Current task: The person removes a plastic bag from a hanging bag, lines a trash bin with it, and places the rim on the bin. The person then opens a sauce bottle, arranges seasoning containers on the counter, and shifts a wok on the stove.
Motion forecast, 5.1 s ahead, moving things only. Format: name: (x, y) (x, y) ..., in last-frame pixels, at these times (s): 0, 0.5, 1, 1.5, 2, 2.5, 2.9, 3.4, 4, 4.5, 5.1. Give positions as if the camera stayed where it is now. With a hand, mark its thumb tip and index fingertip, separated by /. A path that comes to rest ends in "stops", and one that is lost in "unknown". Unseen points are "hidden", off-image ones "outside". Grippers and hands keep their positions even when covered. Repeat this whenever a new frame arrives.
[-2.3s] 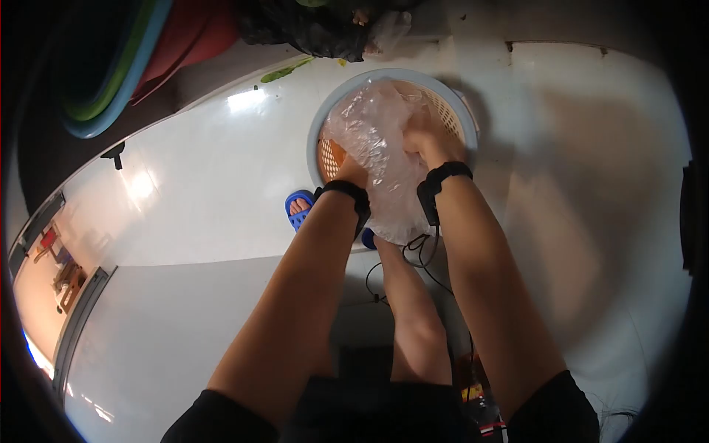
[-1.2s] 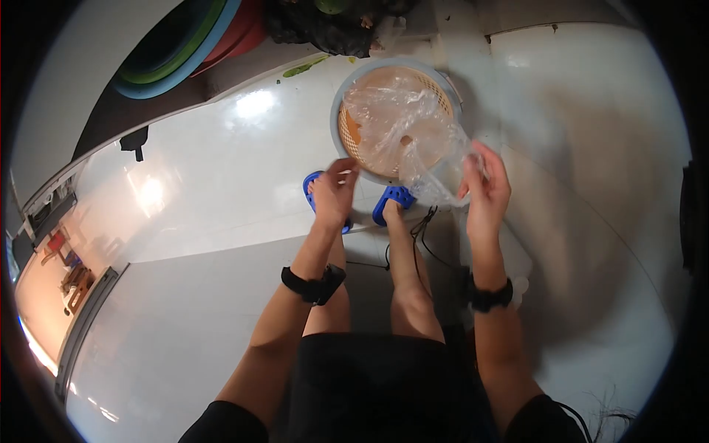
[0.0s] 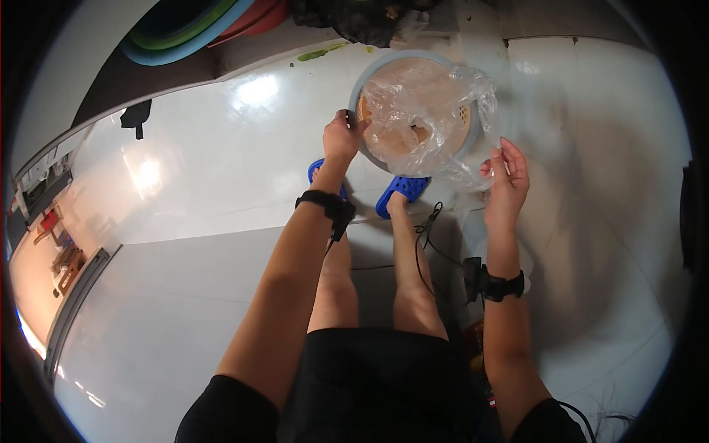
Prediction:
clear plastic bag: (427, 116) (427, 116) (416, 102) (417, 118) (443, 129) (423, 128) (417, 130) (430, 126) (423, 120) (409, 129) (409, 127)
gray bin rim ring: (414, 114) (415, 122) (486, 91) (528, 67) (519, 73) stops
left hand: (350, 116)/(345, 114) (369, 132)/(358, 138) (484, 143)/(487, 107) (385, 127)/(363, 109) (341, 121)/(341, 116) (453, 140)/(439, 132) (362, 130)/(355, 85) (410, 130)/(403, 127) (438, 64)/(434, 51) (336, 104)/(336, 80) (337, 110)/(338, 107)
right hand: (495, 148)/(499, 138) (475, 150)/(475, 142) (517, 152)/(518, 139) (522, 112)/(574, 108) (521, 167)/(525, 162) (461, 106)/(458, 80) (461, 156)/(471, 131) (493, 147)/(498, 138) (483, 142)/(480, 121) (454, 162)/(456, 153) (462, 168)/(474, 164)

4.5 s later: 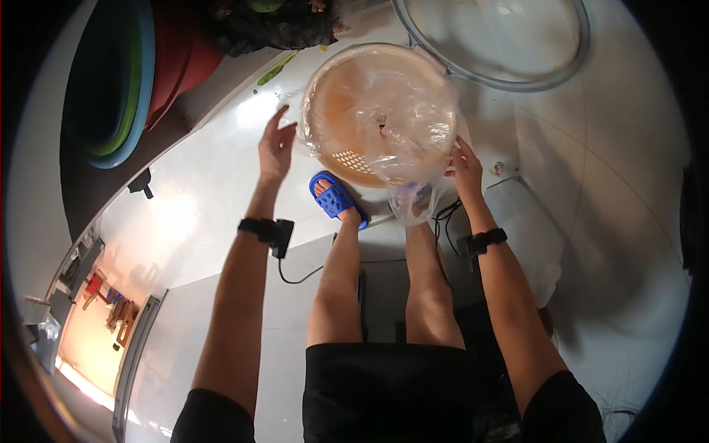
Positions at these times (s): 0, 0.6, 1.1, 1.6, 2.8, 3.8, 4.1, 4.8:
clear plastic bag: (388, 124) (390, 121) (387, 127) (375, 124) (374, 118) (373, 121) stops
left hand: (295, 128)/(285, 103) (290, 140)/(290, 137) (357, 169)/(365, 160) (327, 188)/(321, 183) (345, 177)/(340, 142) (299, 144)/(296, 138) (315, 154)/(316, 149) (342, 162)/(333, 120)
right hand: (449, 148)/(450, 136) (459, 154)/(473, 144) (392, 211)/(399, 191) (456, 117)/(441, 117) (458, 93)/(456, 89) (401, 51)/(385, 36) (395, 53)/(379, 38) (425, 136)/(429, 132)

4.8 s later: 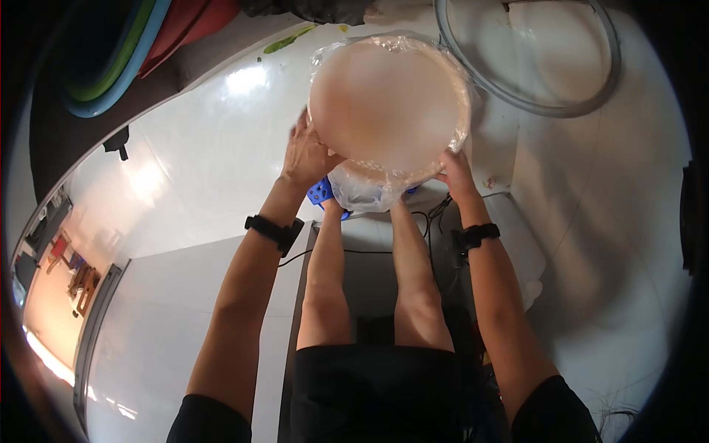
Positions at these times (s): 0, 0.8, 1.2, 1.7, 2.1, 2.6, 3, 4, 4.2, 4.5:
clear plastic bag: (388, 116) (392, 119) (384, 123) (390, 114) (390, 114) (390, 114) (390, 114) (390, 114) (390, 114) (511, 63)
beige perforated trash bin: (389, 111) (389, 111) (389, 111) (389, 111) (389, 111) (389, 111) (389, 111) (389, 111) (400, 106) (520, 68)
gray bin rim ring: (527, 42) (527, 42) (525, 44) (390, 123) (392, 127) (389, 115) (389, 110) (392, 114) (403, 105) (524, 68)
left hand: (349, 150)/(349, 104) (380, 124)/(385, 101) (379, 164)/(374, 114) (329, 169)/(307, 130) (322, 151)/(303, 110) (341, 117)/(309, 87) (346, 110)/(314, 82) (349, 92)/(329, 49) (294, 176)/(265, 146) (287, 228)/(268, 206)
right hand: (437, 140)/(437, 136) (447, 138)/(454, 117) (616, 82)/(601, 67) (385, 205)/(385, 194) (377, 196)/(376, 191) (423, 124)/(470, 111) unknown

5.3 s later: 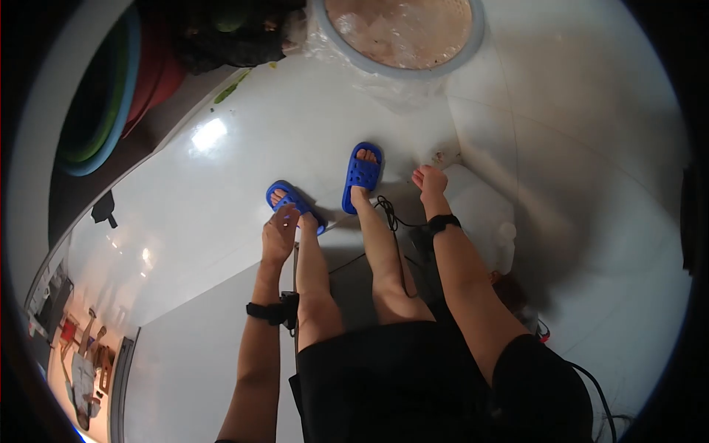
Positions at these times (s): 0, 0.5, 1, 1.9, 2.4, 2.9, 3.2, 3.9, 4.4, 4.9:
green vegetable scrap: (228, 91) (228, 91) (230, 87) (348, 132) (425, 14) hidden hidden hidden hidden hidden
left hand: (294, 209)/(292, 204) (292, 181)/(289, 176) (236, 96)/(228, 87) (230, 207)/(213, 166) (123, 371)/(99, 301) unknown
right hand: (424, 160)/(423, 160) (427, 153)/(429, 150) (309, 107)/(305, 102) (381, 114)/(372, 102) outside unknown

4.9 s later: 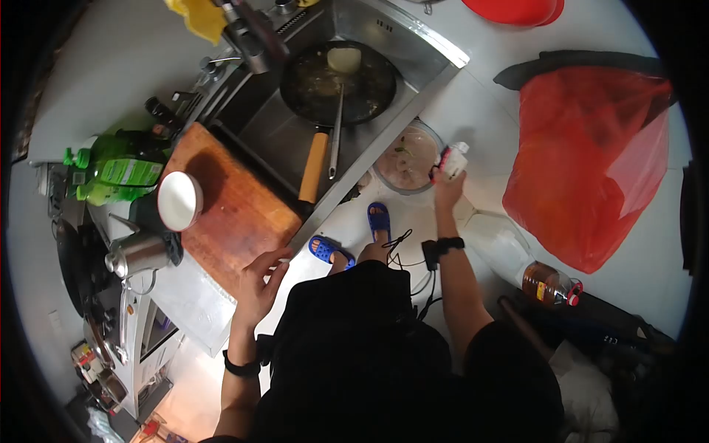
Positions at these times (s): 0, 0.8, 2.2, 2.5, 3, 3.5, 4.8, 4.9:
red plastic bag: (585, 161) (585, 161) (587, 121) (590, 97) (582, 97) (596, 96) (589, 111) (589, 111)
left hand: (285, 262)/(288, 249) (296, 251)/(304, 234) (545, 125)/(532, 100) (548, 114)/(533, 87) (547, 107)/(532, 80) (558, 144)/(522, 77) (298, 365)/(290, 359) (260, 374)/(251, 369)
right hand: (432, 165)/(453, 163) (437, 213)/(446, 209) unknown

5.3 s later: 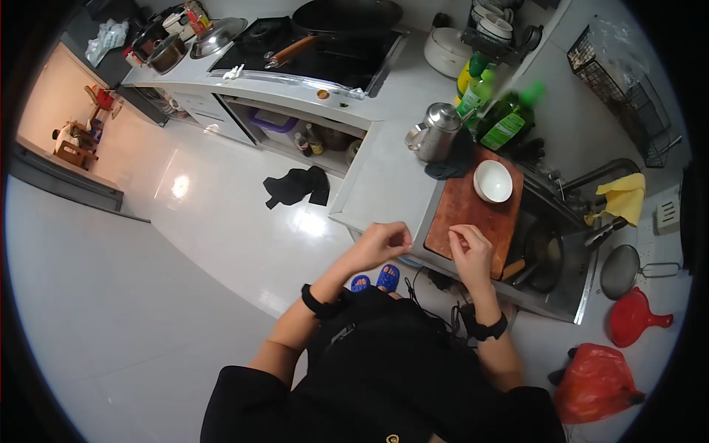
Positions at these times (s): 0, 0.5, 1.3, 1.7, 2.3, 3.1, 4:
orange bottle cap: (322, 94) (322, 94) (297, 104) (282, 111) (186, 108) (186, 30) (189, 28)
left hand: (405, 247)/(404, 242) (322, 137)/(323, 143) (323, 92)/(324, 89) (274, 115)/(280, 98) (181, 110)/(182, 98) (157, 59)/(162, 58) (196, 8)/(195, 12)
right hand: (456, 231)/(456, 227) (449, 211)/(449, 208) (355, 166)/(358, 166) (288, 128)/(294, 123) (185, 99)/(187, 101) (183, 25)/(185, 26) (186, 24)/(191, 23)

